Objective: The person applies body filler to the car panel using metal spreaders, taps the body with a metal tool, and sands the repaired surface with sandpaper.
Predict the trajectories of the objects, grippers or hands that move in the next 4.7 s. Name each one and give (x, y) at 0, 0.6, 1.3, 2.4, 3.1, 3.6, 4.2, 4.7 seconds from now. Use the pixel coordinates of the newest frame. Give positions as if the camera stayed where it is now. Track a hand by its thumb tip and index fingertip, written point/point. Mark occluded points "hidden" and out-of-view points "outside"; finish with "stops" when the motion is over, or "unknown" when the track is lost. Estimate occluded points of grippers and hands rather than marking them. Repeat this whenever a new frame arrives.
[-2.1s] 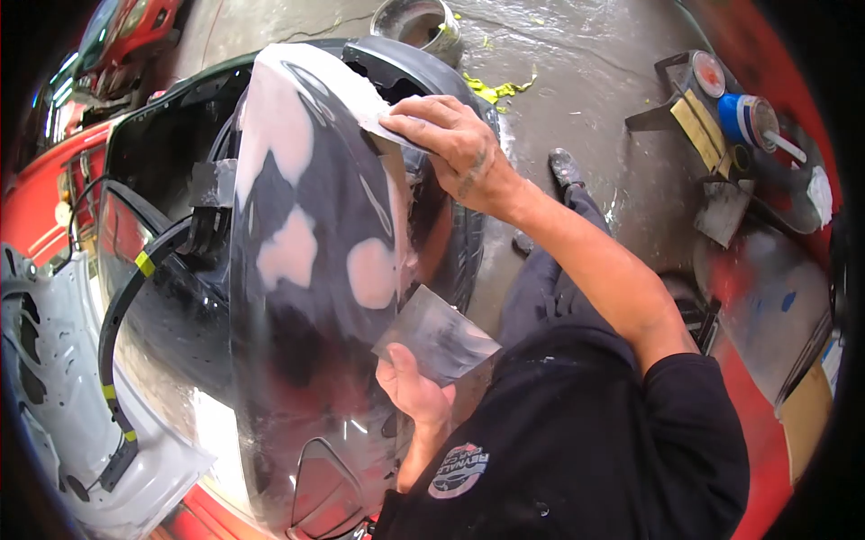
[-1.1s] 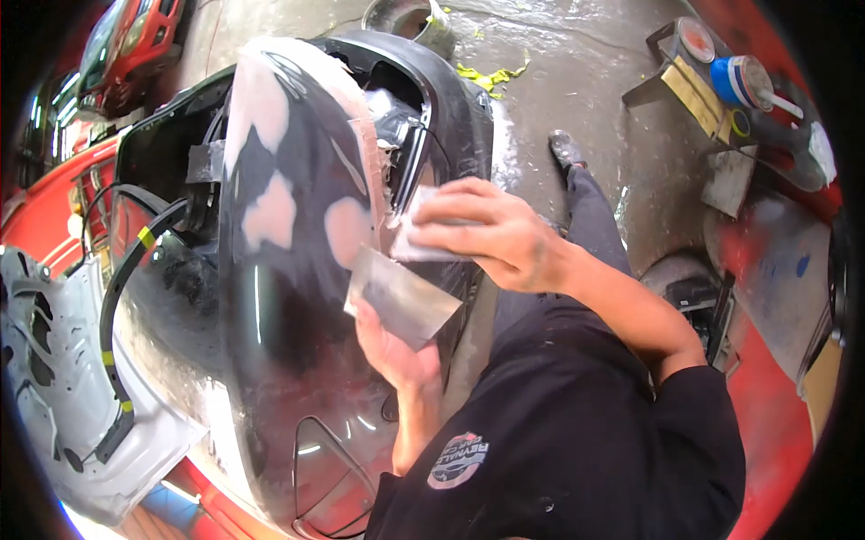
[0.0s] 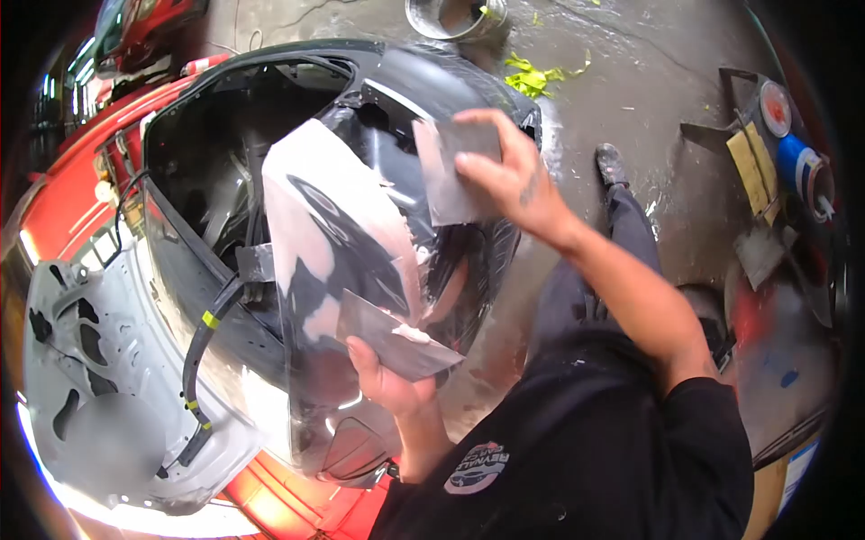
metal filler spreader: (393, 337) (501, 292) (494, 265) (505, 275) (545, 243) (539, 231) (530, 213) (528, 222)
metal filler spreader: (457, 171) (346, 96) (406, 165) (605, 203) (588, 222) (587, 197) (577, 241) (566, 212)
left hand: (341, 344)/(369, 310) (466, 281)/(492, 264) (452, 259)/(478, 242) (456, 257)/(489, 233) (535, 233)/(523, 218) (518, 212)/(531, 212) (506, 204)/(519, 208) (507, 213)/(510, 208)
right hand: (461, 161)/(456, 126) (322, 86)/(317, 85) (381, 155)/(373, 133) (596, 199)/(582, 159) (596, 238)/(580, 213) (613, 223)/(592, 202) (597, 259)/(579, 244) (591, 226)/(567, 208)

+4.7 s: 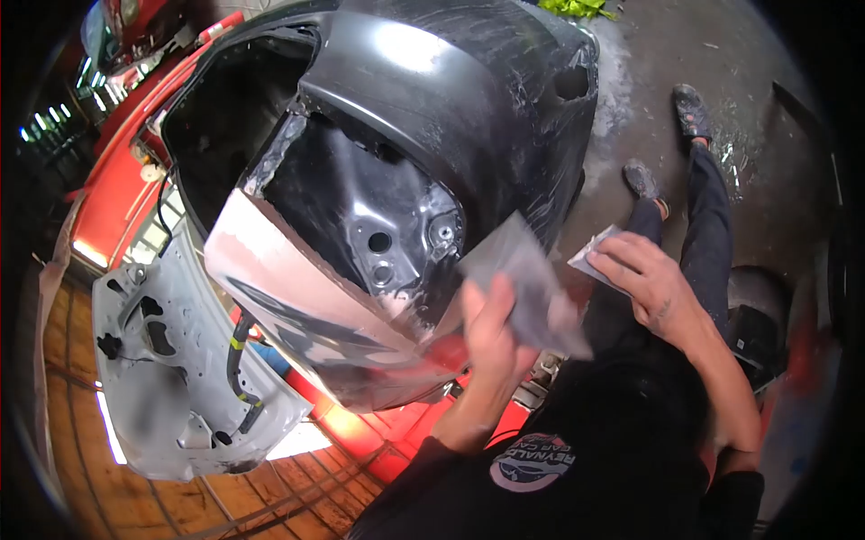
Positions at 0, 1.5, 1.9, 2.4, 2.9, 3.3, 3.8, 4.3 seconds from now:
metal filler spreader: (526, 286) (337, 424) (359, 407) (389, 428) (407, 431) (444, 406) (441, 420) (408, 427)
metal filler spreader: (596, 256) (490, 281) (436, 437) (416, 447) (452, 437) (449, 469) (491, 426) (436, 448)
left hand: (492, 277)/(506, 257) (293, 429)/(290, 392) (322, 419)/(327, 387) (370, 435)/(374, 410) (383, 434)/(398, 425) (420, 408)/(431, 393) (416, 427)/(422, 404) (394, 436)/(406, 415)
right hand: (629, 280)/(597, 255) (505, 293)/(468, 256) (460, 440)/(403, 435) (442, 453)/(406, 449) (472, 444)/(447, 440) (472, 470)/(440, 474) (515, 426)/(480, 429) (453, 450)/(429, 450)

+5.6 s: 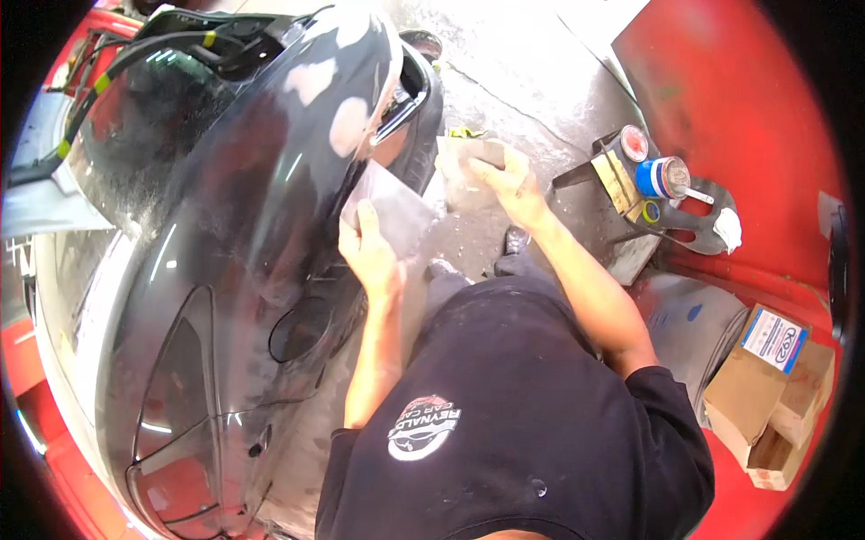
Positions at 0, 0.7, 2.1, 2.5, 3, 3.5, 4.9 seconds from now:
metal filler spreader: (389, 209) (487, 190) (521, 85) (520, 73) outside outside outside
metal filler spreader: (469, 173) (549, 177) (588, 115) (587, 69) (523, 7) outside outside
left hand: (364, 205)/(364, 192) (464, 170)/(470, 163) (495, 66)/(486, 63) (495, 61)/(495, 57) outside outside outside
right hand: (472, 165)/(464, 148) (535, 165)/(527, 154) (590, 119)/(577, 98) (590, 79)/(582, 57) (534, 21)/(518, 6) outside outside

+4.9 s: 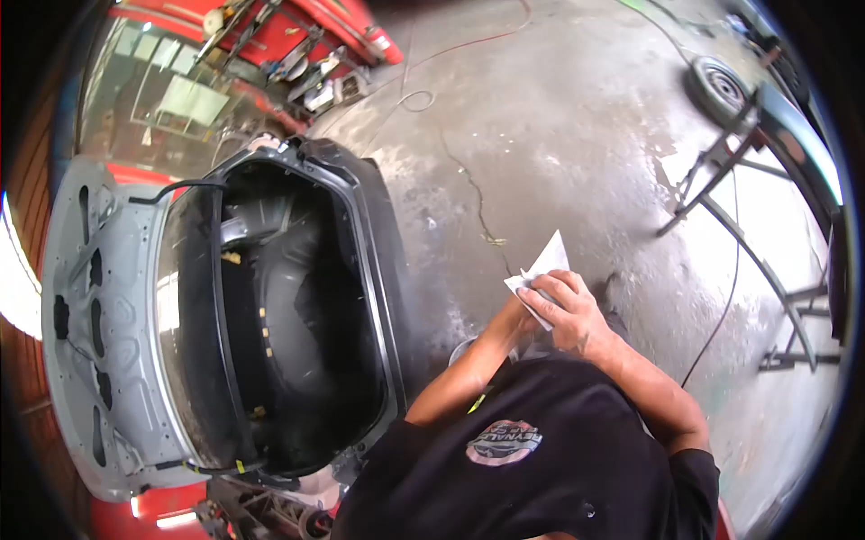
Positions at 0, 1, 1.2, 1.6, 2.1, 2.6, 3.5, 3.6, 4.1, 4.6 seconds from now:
metal filler spreader: (549, 262) (466, 113) (449, 102) (447, 116) (471, 107) (459, 97) (382, 68) (375, 70) (359, 76) (376, 62)
metal filler spreader: (528, 297) (499, 72) (495, 74) (481, 99) (496, 109) (495, 101) (380, 56) (369, 58) (351, 65) (359, 47)
left hand: (550, 268)/(556, 268) (454, 109)/(455, 112) (440, 100)/(443, 103) (438, 114)/(442, 118) (463, 107)/(465, 115) (456, 96)/(454, 102) (374, 66)/(377, 73) (363, 69)/(367, 76) (352, 74)/(355, 84) (373, 58)/(372, 70)
right hand: (551, 310)/(524, 289) (503, 73)/(496, 69) (495, 72)/(492, 72) (479, 95)/(478, 100) (494, 106)/(493, 112) (494, 99)/(491, 105) (387, 55)/(376, 57) (383, 56)/(370, 56) (362, 61)/(349, 64) (368, 46)/(357, 51)

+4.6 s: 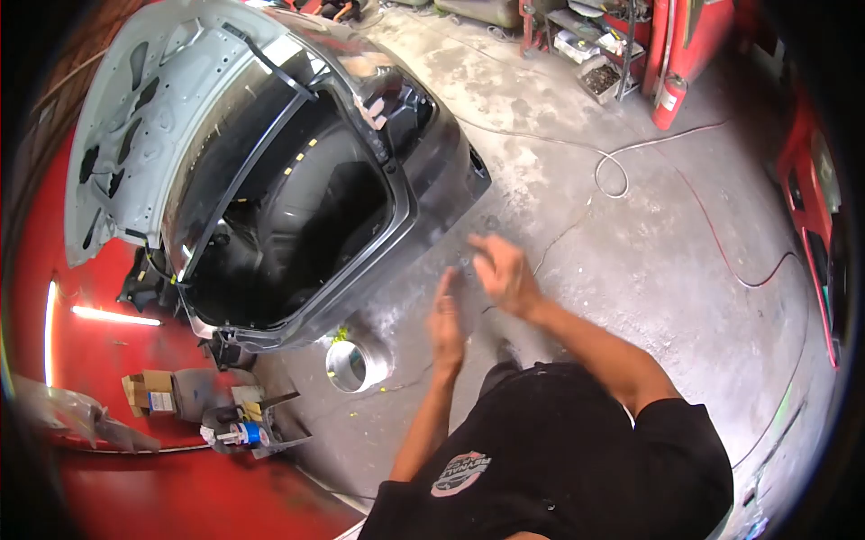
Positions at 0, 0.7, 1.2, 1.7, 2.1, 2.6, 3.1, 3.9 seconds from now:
metal filler spreader: (456, 286) (413, 295) (426, 310) (434, 292) (419, 315) (432, 324) (504, 320) (450, 377)
metal filler spreader: (477, 244) (425, 310) (447, 317) (429, 262) (421, 286) (433, 291) (514, 267) (465, 375)
left hand: (444, 295)/(449, 277) (402, 304)/(408, 283) (409, 314)/(413, 289) (425, 297)/(428, 273) (419, 314)/(421, 301) (422, 328)/(429, 306) (499, 303)/(492, 298) (447, 370)/(446, 368)
right hand: (479, 263)/(467, 244) (441, 313)/(420, 297) (458, 327)/(438, 308) (453, 289)/(433, 269) (440, 297)/(424, 280) (445, 309)/(431, 292) (516, 279)/(508, 266) (463, 380)/(462, 379)

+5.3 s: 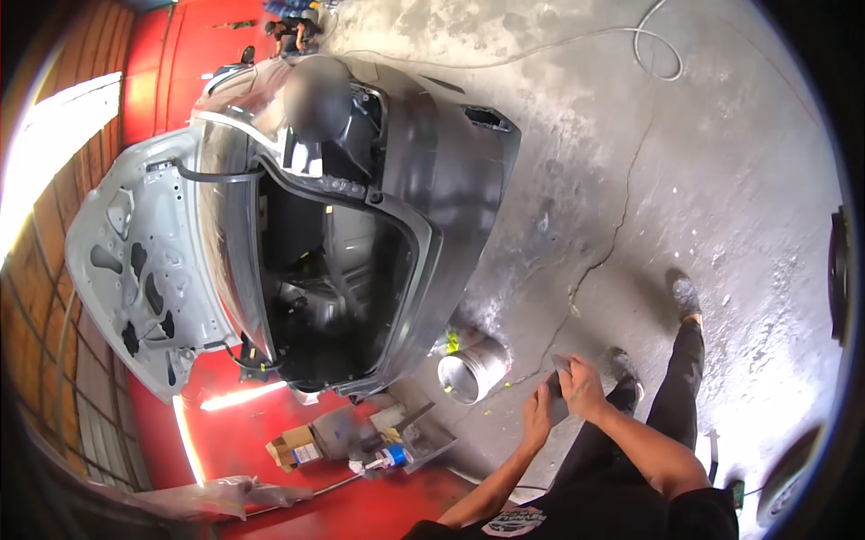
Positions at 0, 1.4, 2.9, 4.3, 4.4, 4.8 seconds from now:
metal filler spreader: (556, 398) (577, 239) (597, 263) (608, 297) (597, 294) (581, 307)
metal filler spreader: (562, 367) (586, 253) (601, 275) (612, 306) (600, 304) (585, 314)
left hand: (543, 382)/(549, 371) (310, 84)/(312, 80) (309, 90)/(315, 86) (315, 114)/(313, 100) (311, 102)/(308, 93) (314, 89)/(319, 86)
right hand: (563, 369)/(561, 357) (584, 247)/(586, 244) (605, 271)/(613, 265) (615, 299)/(620, 296) (603, 299)/(608, 292) (585, 312)/(596, 302)

